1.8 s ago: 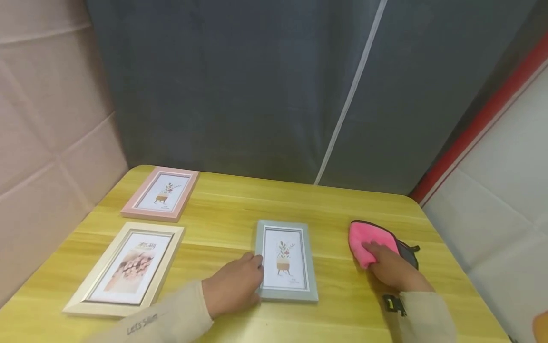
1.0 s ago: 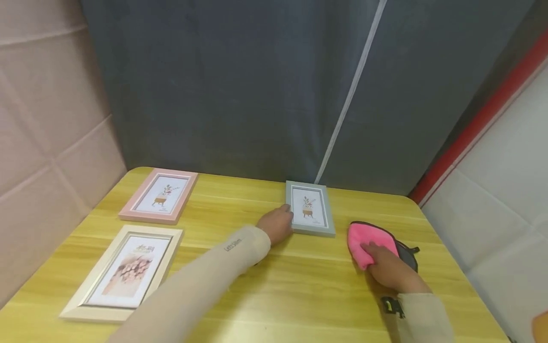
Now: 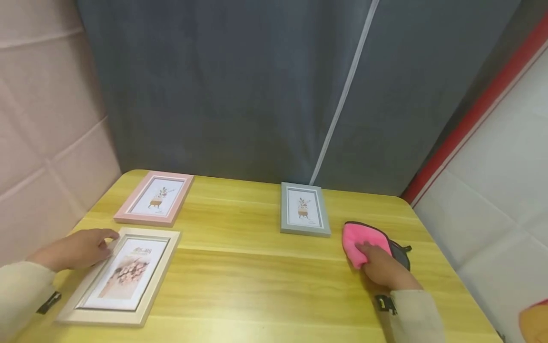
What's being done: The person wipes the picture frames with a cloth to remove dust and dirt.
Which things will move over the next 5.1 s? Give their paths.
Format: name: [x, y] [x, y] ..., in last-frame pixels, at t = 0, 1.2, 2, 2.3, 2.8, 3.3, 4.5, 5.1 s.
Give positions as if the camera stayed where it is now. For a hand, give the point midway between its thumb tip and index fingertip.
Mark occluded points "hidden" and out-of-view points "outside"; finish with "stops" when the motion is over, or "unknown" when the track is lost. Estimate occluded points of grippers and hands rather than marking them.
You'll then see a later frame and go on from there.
cream picture frame: [127, 272] [260, 285] stops
pink and gray cleaning cloth: [372, 246] [372, 246] [363, 245] [299, 253] [294, 276] [293, 301] [285, 259] [287, 299]
left hand: [109, 245] [236, 245] [239, 247] [239, 248] [238, 250] [237, 258] stops
right hand: [360, 256] [361, 256] [364, 238] [301, 262] [285, 301] [273, 340] [281, 275] [275, 334]

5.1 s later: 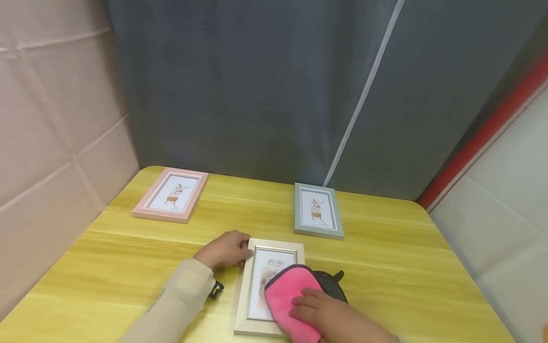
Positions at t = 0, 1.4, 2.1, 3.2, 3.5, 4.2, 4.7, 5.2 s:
pink and gray cleaning cloth: [301, 300] [296, 261] [302, 310] [295, 258] [306, 244] [309, 247] [314, 252] [286, 249]
left hand: [250, 258] [250, 257] [250, 256] [249, 255] [251, 255] [245, 298] stops
right hand: [290, 335] [294, 279] outside [292, 277] [303, 257] [302, 260] [300, 268] [273, 270]

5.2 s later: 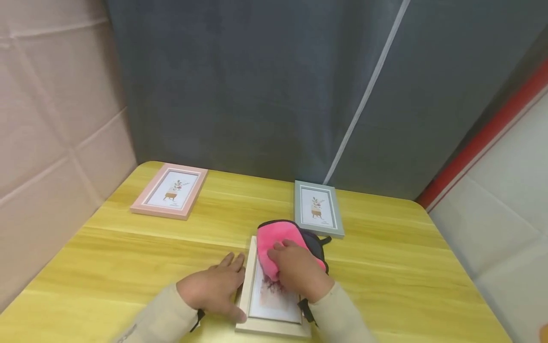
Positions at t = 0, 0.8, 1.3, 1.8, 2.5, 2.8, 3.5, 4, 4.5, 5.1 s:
pink and gray cleaning cloth: [287, 248] [313, 246] [302, 249] [282, 246] [302, 247] [280, 249] [308, 246] [302, 250] [284, 248] [310, 251]
right hand: [273, 269] [307, 266] [286, 270] [269, 261] [290, 269] [267, 265] [301, 264] [287, 271] [270, 265] [296, 273]

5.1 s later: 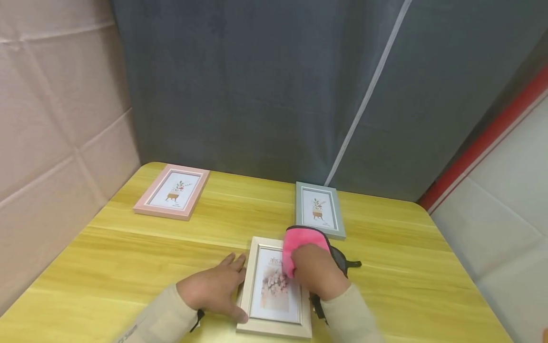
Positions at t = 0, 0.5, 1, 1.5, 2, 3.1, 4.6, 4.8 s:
pink and gray cleaning cloth: [310, 252] [284, 250] [311, 250] [296, 253] [285, 251] [275, 304] [274, 288] [277, 306]
right hand: [296, 273] [270, 271] [301, 271] [283, 275] [270, 268] [247, 339] [258, 317] [250, 341]

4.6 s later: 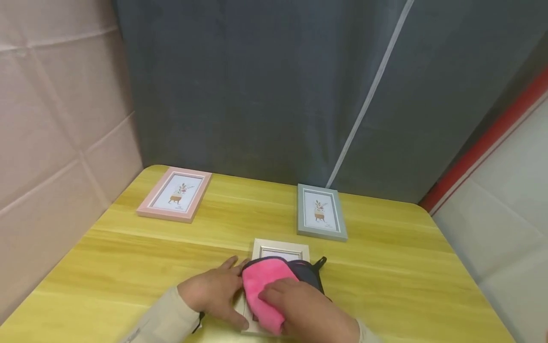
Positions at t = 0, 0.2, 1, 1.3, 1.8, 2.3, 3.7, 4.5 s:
pink and gray cleaning cloth: [277, 290] [280, 308] [280, 270] [280, 264] [279, 298] [278, 298] [278, 296] [279, 271]
right hand: [261, 319] outside [257, 291] [257, 280] [260, 328] [253, 329] [255, 328] [256, 294]

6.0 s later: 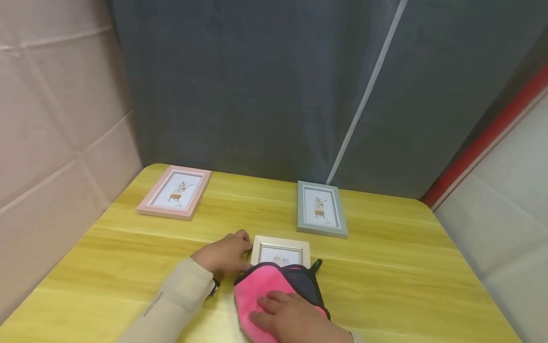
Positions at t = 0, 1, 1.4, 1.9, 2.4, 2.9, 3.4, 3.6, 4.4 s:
pink and gray cleaning cloth: [277, 299] [303, 299] [298, 299] [280, 298] [285, 291] [303, 291] [279, 291] [279, 291] [302, 292]
right hand: [249, 342] outside [275, 342] [256, 340] [264, 331] [284, 328] [256, 332] [253, 333] [282, 327]

